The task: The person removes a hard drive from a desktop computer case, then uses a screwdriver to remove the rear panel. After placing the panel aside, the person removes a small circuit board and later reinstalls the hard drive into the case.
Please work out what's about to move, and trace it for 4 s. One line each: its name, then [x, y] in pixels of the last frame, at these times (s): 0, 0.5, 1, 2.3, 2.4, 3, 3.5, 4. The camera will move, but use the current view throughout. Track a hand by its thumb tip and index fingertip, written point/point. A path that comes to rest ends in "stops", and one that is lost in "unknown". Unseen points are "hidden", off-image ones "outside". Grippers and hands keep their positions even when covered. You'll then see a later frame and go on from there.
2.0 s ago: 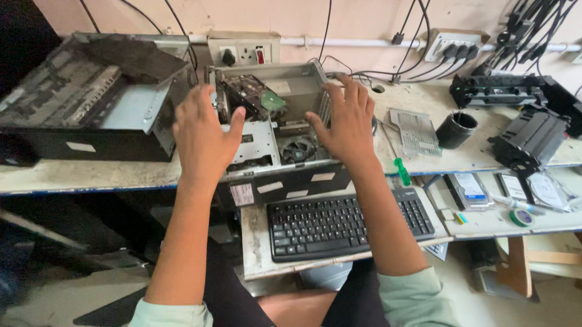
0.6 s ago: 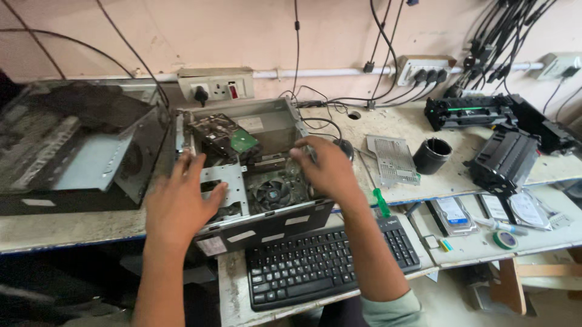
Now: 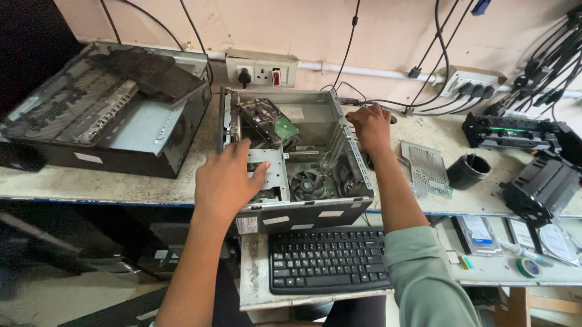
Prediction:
left hand: [265, 166]/[245, 142] [265, 164]/[247, 142] [259, 166]/[258, 134] [254, 135]/[275, 102] [252, 136]/[272, 99] [254, 132]/[268, 95] stops
right hand: [350, 119]/[349, 118] [369, 115]/[372, 112] [307, 151]/[315, 142] [292, 119]/[289, 126] [290, 117]/[290, 125] [286, 107]/[291, 115] [286, 106]/[288, 118] [288, 106]/[284, 115]

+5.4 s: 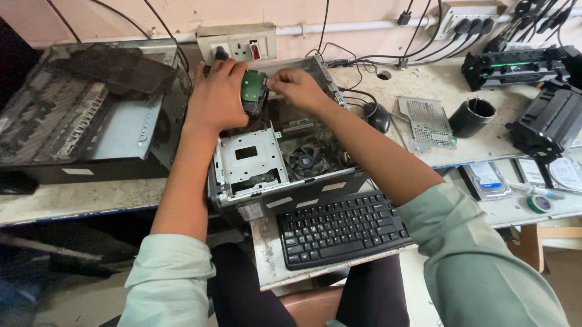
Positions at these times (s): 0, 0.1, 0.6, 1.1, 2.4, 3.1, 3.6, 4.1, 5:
hard drive with green circuit board: [244, 90] [243, 90] [244, 88] [243, 90] [251, 84] [437, 129] [431, 124] [436, 124] [436, 124]
left hand: [238, 109]/[243, 67] [238, 110]/[242, 67] [237, 109]/[244, 66] [240, 110]/[243, 68] [248, 103]/[259, 52] [243, 98]/[247, 66] [222, 84]/[227, 70] [224, 84]/[225, 69] [227, 79]/[216, 64]
right hand: [272, 85]/[276, 92] [267, 88]/[275, 93] [271, 96]/[273, 83] [267, 98]/[267, 81] [270, 65]/[266, 77] [473, 132]/[457, 138] [458, 132]/[452, 147] [420, 142]/[429, 150] [368, 199]/[400, 152]

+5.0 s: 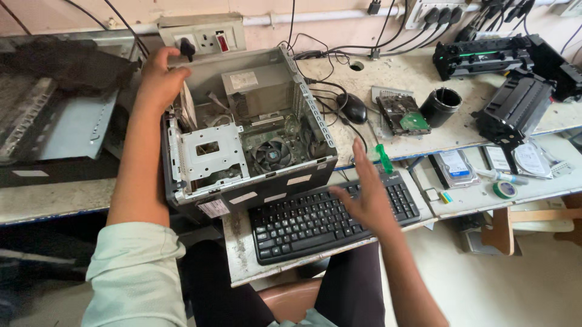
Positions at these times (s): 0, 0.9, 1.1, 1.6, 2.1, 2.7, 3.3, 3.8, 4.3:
open black desktop computer case: [247, 134] [252, 140] [259, 142] [260, 155] [256, 159] [258, 171] [253, 166] [253, 156] [259, 158]
left hand: [188, 70]/[176, 54] [164, 159]/[150, 126] [177, 184]/[161, 148] [165, 163]/[170, 159] [161, 163]/[170, 155] [170, 161]/[180, 153] [170, 159]/[176, 147] [156, 152]/[170, 150] [175, 175]/[186, 171]
right hand: [330, 191]/[359, 142] [333, 132]/[344, 108] [339, 113]/[332, 92] [327, 149]/[331, 141] [339, 151]/[337, 162] [336, 151]/[339, 163] [333, 144]/[336, 155] [335, 142]/[340, 149] [346, 131]/[342, 126]

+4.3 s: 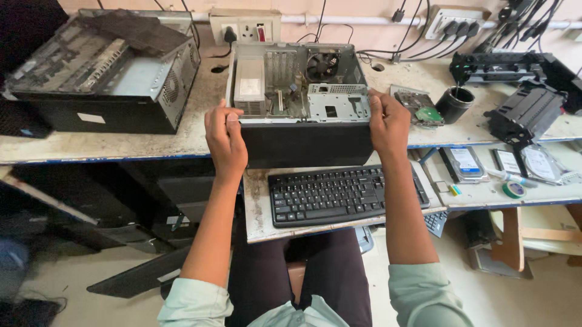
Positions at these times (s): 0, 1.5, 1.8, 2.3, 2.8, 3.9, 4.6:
left hand: [230, 112]/[237, 114] [224, 111]/[235, 119] [225, 113]/[236, 120] [225, 113]/[236, 118] [220, 116]/[224, 101] [220, 119]/[226, 107] [222, 119]/[227, 107]
right hand: [375, 96]/[371, 94] [321, 114]/[311, 116] [325, 111]/[311, 116] [293, 103]/[292, 105] [247, 107]/[238, 113] [387, 87]/[372, 98] [406, 112]/[382, 117]

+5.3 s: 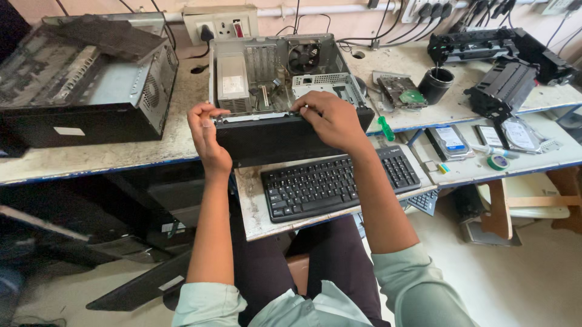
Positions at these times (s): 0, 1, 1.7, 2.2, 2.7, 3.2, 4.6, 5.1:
left hand: [206, 120]/[212, 106] [207, 120]/[211, 106] [206, 120]/[210, 106] [203, 119]/[210, 105] [206, 121]/[218, 109] [210, 121]/[228, 116] stops
right hand: [302, 110]/[296, 107] [242, 160]/[217, 113] [285, 138]/[293, 109] [332, 110]/[342, 87] [399, 96]/[363, 102] [370, 97]/[361, 94] [310, 121]/[313, 112] [385, 126]/[398, 121]

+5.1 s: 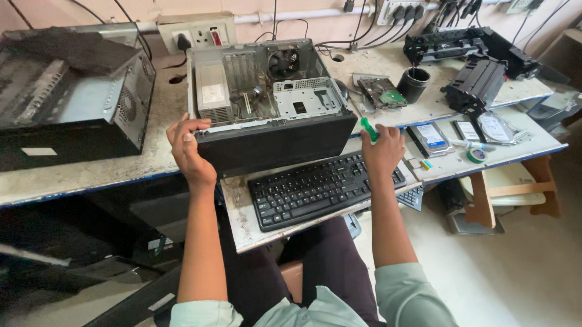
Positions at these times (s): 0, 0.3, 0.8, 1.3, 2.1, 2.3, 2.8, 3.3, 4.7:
green-handled screwdriver: [365, 123] [375, 123] [373, 84] [229, 106] [243, 93] [242, 96] [242, 88] [195, 131] [347, 93]
right hand: [366, 130]/[378, 124] [379, 127]/[388, 123] [412, 73]/[431, 50] [265, 78]/[275, 43] [279, 69]/[289, 33] [271, 63]/[281, 31] [268, 55]/[272, 22] [248, 103]/[249, 71] [370, 70]/[381, 47]

